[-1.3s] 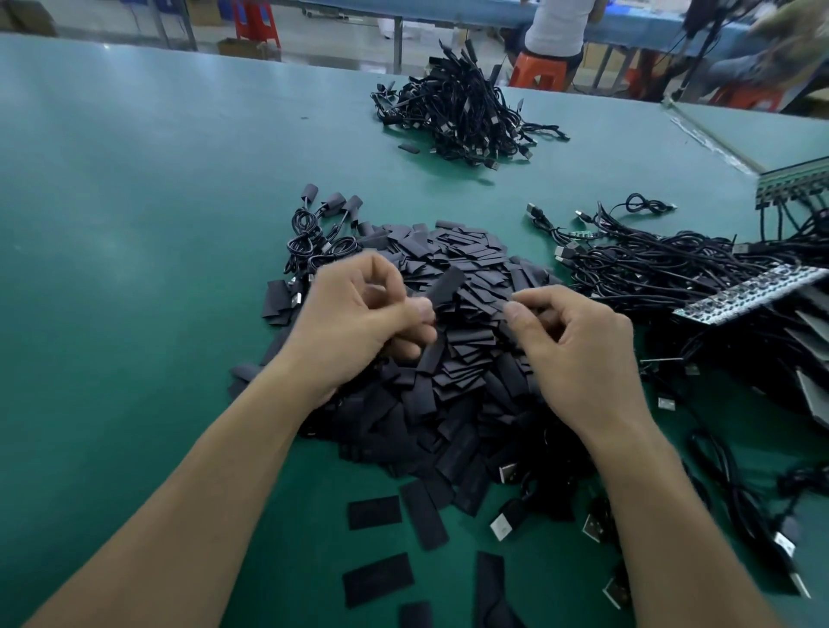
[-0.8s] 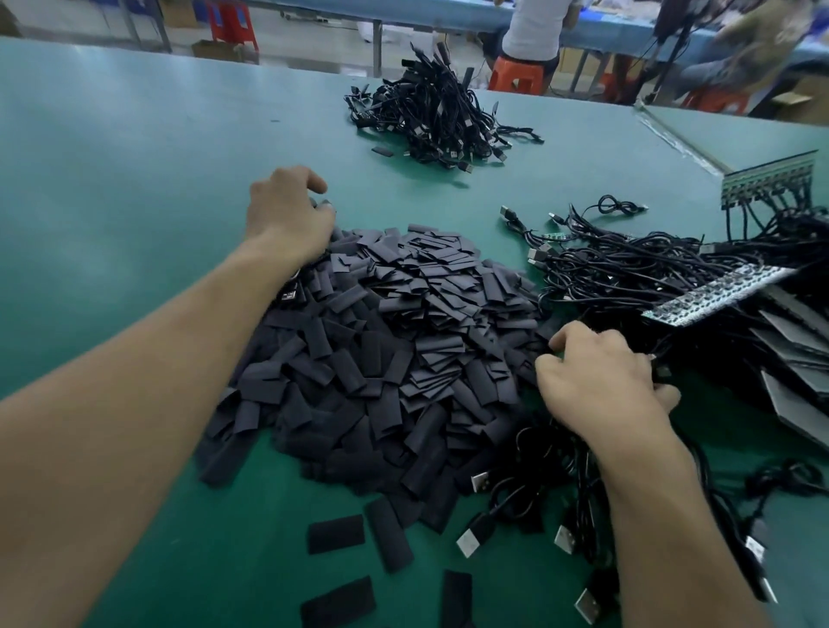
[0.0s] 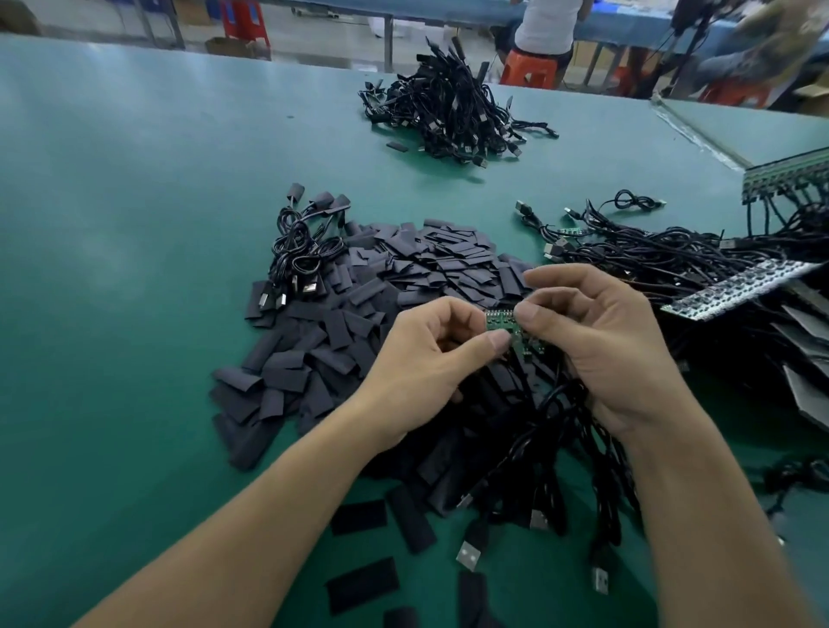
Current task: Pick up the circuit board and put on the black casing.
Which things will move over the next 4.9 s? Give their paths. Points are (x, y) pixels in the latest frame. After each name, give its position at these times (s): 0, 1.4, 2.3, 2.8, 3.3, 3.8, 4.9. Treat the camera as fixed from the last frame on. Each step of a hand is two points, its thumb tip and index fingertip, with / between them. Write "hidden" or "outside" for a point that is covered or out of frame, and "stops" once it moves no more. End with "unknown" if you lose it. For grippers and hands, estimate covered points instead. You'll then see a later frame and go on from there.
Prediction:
strip of circuit boards with black cables: (512, 329) (487, 350) (590, 345) (589, 352) (588, 359) (587, 367) (587, 367)
green circuit board with USB cable: (494, 321) (473, 319) (331, 224) (419, 257) (428, 324) (417, 313) (422, 322)
left hand: (510, 336)/(490, 335) (485, 331)/(473, 337) (314, 206)/(331, 242) (392, 262)/(426, 241) (409, 324)/(422, 348) (391, 314)/(404, 345) (427, 327)/(424, 351)
right hand: (512, 311)/(523, 282) (485, 315)/(473, 321) (558, 337)/(563, 338) (507, 332)/(528, 311) (516, 319)/(529, 295) (444, 330)/(459, 320) (441, 349)/(445, 322)

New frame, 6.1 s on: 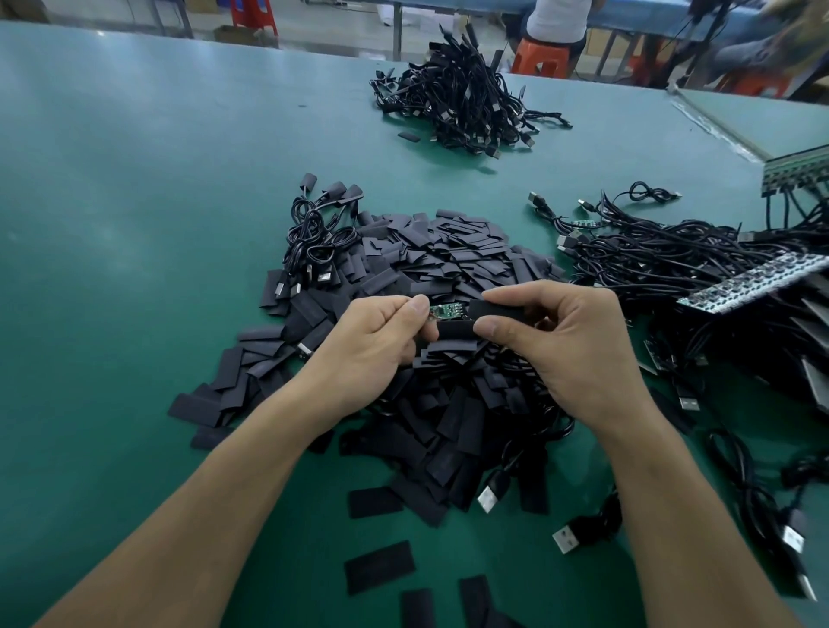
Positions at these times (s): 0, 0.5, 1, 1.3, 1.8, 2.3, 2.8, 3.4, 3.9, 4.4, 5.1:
green circuit board with USB cable: (448, 311) (445, 309) (426, 293) (423, 286) (432, 302) (419, 290) (407, 279) (443, 305) (435, 298) (449, 314) (456, 326)
flat black casing sleeve: (494, 312) (494, 314) (478, 340) hidden hidden hidden hidden hidden hidden hidden hidden
flat black casing sleeve: hidden hidden hidden hidden hidden hidden hidden hidden (463, 321) (481, 314) (490, 327)
left hand: (418, 293)/(431, 342) (416, 290)/(428, 339) (402, 277)/(410, 331) (417, 283)/(409, 320) (438, 311)/(447, 337) (423, 294)/(424, 333) (398, 283)/(393, 301) (431, 299)/(434, 329) (422, 292)/(429, 337) (434, 303)/(421, 355) (442, 313)/(421, 365)
right hand: (470, 323)/(482, 295) (478, 320)/(485, 297) (452, 349)/(451, 329) (460, 336)/(461, 335) (442, 348)/(440, 312) (459, 331)/(466, 298) (443, 349)/(432, 317) (461, 313)/(454, 319) (446, 332)/(455, 303) (477, 326)/(482, 305) (483, 342)/(481, 316)

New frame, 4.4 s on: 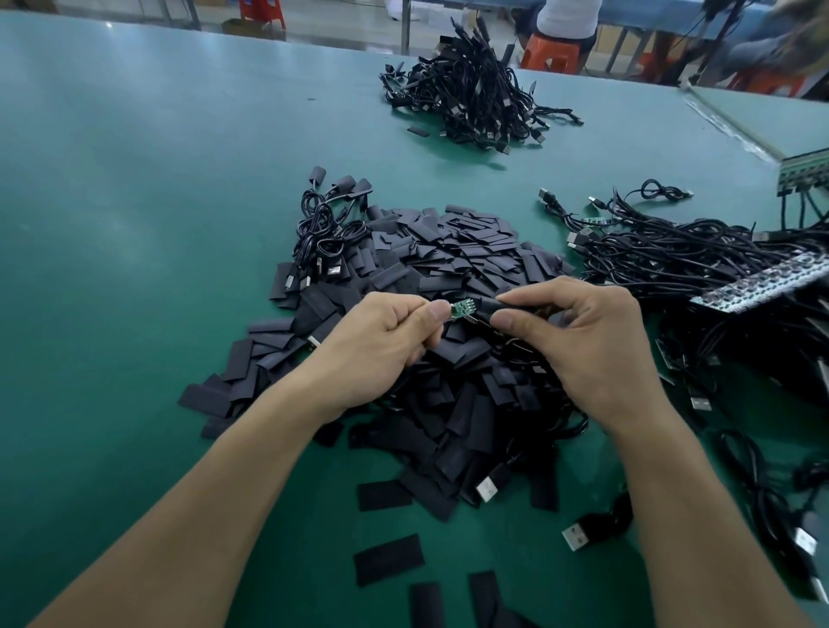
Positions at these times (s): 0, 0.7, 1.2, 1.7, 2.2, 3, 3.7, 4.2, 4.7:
green circuit board with USB cable: (461, 308) (468, 321) (470, 327) (471, 337) (463, 333) (460, 337) (463, 325) (454, 317) (495, 277)
flat black casing sleeve: (494, 309) (503, 322) (503, 327) (493, 338) (494, 330) (486, 338) (473, 321) (460, 313) (504, 272)
left hand: (446, 298)/(433, 349) (454, 307)/(433, 359) (461, 316)/(438, 365) (469, 323)/(443, 372) (445, 333)/(448, 340) (445, 342)/(443, 329) (440, 334)/(437, 323) (434, 325)/(422, 312) (458, 316)/(440, 312)
right hand: (489, 321)/(494, 300) (496, 337)/(494, 312) (488, 343)/(491, 314) (480, 351)/(475, 324) (480, 341)/(479, 313) (464, 352)/(463, 323) (460, 334)/(476, 290) (467, 323)/(472, 282) (526, 267)/(532, 258)

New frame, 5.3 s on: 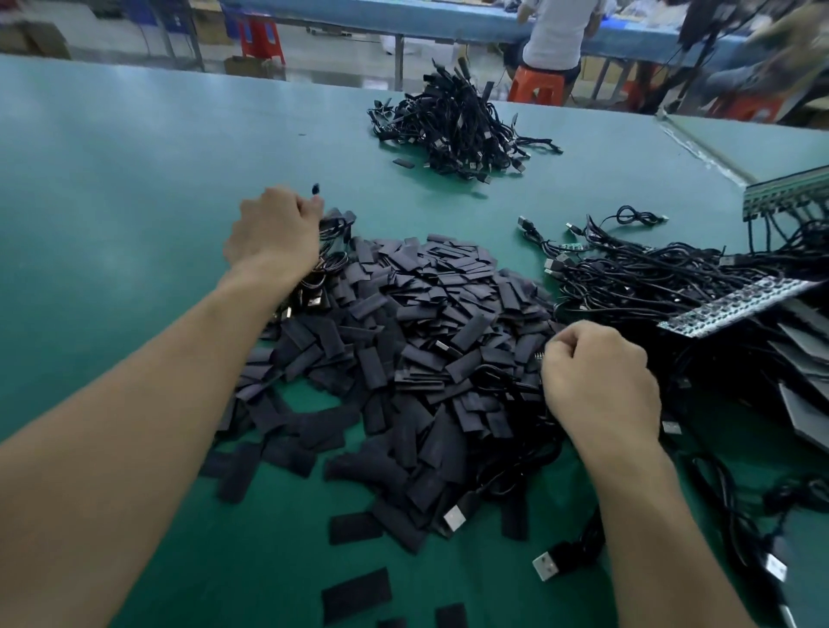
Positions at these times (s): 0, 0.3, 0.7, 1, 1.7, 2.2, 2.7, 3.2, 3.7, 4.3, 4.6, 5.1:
green circuit board with USB cable: hidden hidden (506, 387) (510, 313) (476, 333) (483, 340) (448, 332) (403, 289) (376, 287) (382, 286) (387, 290) (389, 290)
left hand: (315, 194)/(306, 222) (373, 244)/(375, 247) (473, 390)/(468, 368) (470, 373)/(450, 304) (392, 286)/(401, 300) (333, 281)/(289, 283) (446, 332)/(443, 322) (403, 307)/(404, 311) (387, 297)/(368, 304) (384, 298)/(384, 293) (388, 302)/(388, 295) (389, 304)/(390, 298)
right hand: (562, 339)/(546, 346) (534, 348)/(533, 366) (482, 410)/(503, 389) (499, 325)/(494, 307) (476, 336)/(470, 312) (480, 354)/(480, 338) (440, 340)/(447, 332) (436, 339)/(437, 326) (466, 332)/(459, 323) (428, 364)/(436, 354) (435, 361)/(439, 363) (438, 367)/(432, 354)

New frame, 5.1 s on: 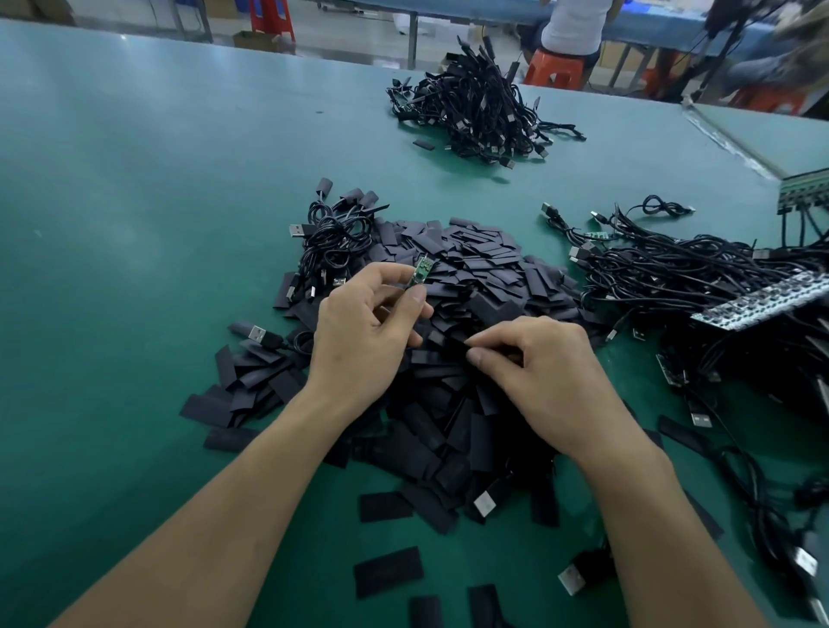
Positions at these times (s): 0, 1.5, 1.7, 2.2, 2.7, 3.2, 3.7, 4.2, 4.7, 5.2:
green circuit board with USB cable: (421, 271) (433, 273) (427, 272) (451, 288) (460, 308) (461, 316) (461, 331) stops
flat black casing sleeve: hidden hidden hidden (467, 337) (498, 316) (503, 322) (504, 334) (497, 337) (494, 338) (500, 334)
left hand: (419, 286)/(422, 279) (423, 286)/(426, 282) (420, 284)/(423, 282) (448, 305)/(441, 291) (443, 311)/(450, 310) (434, 301)/(452, 314) (440, 308)/(457, 320) (442, 314)/(456, 327) (453, 326)/(448, 313) (445, 338)/(454, 307)
right hand: (467, 351)/(460, 338) (441, 355)/(452, 332) (463, 335)/(460, 335) (446, 337)/(452, 305) (480, 328)/(491, 294) (484, 334)/(488, 305) (478, 350)/(482, 313) (471, 350)/(474, 318) (467, 346)/(469, 318) (480, 344)/(483, 315)

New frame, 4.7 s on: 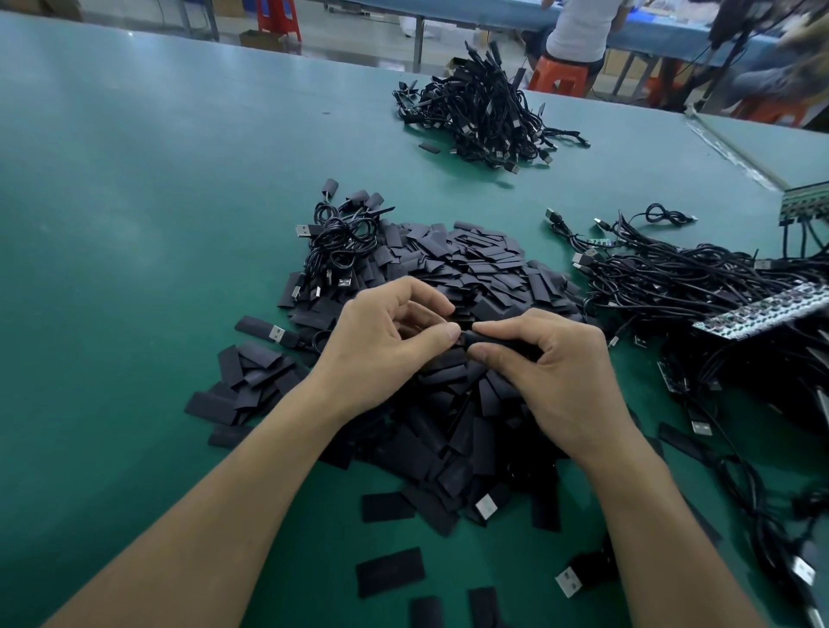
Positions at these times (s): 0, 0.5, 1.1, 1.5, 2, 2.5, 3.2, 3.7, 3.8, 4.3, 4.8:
green circuit board with USB cable: (466, 337) (467, 339) (467, 342) (467, 343) (468, 345) (464, 319) (473, 315) (375, 126) (363, 144) hidden hidden
flat black casing sleeve: (497, 342) (503, 338) (494, 342) (492, 344) (487, 348) (470, 315) (479, 312) (376, 122) (363, 141) hidden hidden
left hand: (457, 329)/(452, 317) (449, 341)/(458, 310) (462, 354)/(457, 308) (450, 350)/(457, 308) (452, 355)/(457, 306) (442, 335)/(442, 286) (457, 331)/(456, 301) (365, 163)/(363, 195) (366, 172)/(355, 200) (451, 330)/(445, 318) (448, 323)/(438, 321)
right hand: (470, 350)/(473, 322) (483, 348)/(487, 319) (476, 354)/(476, 322) (475, 354)/(475, 327) (469, 360)/(467, 329) (485, 321)/(498, 296) (487, 307)/(496, 285) (591, 301)/(576, 301) (586, 315)/(567, 322) (579, 345)/(551, 324) (590, 404)/(584, 386)

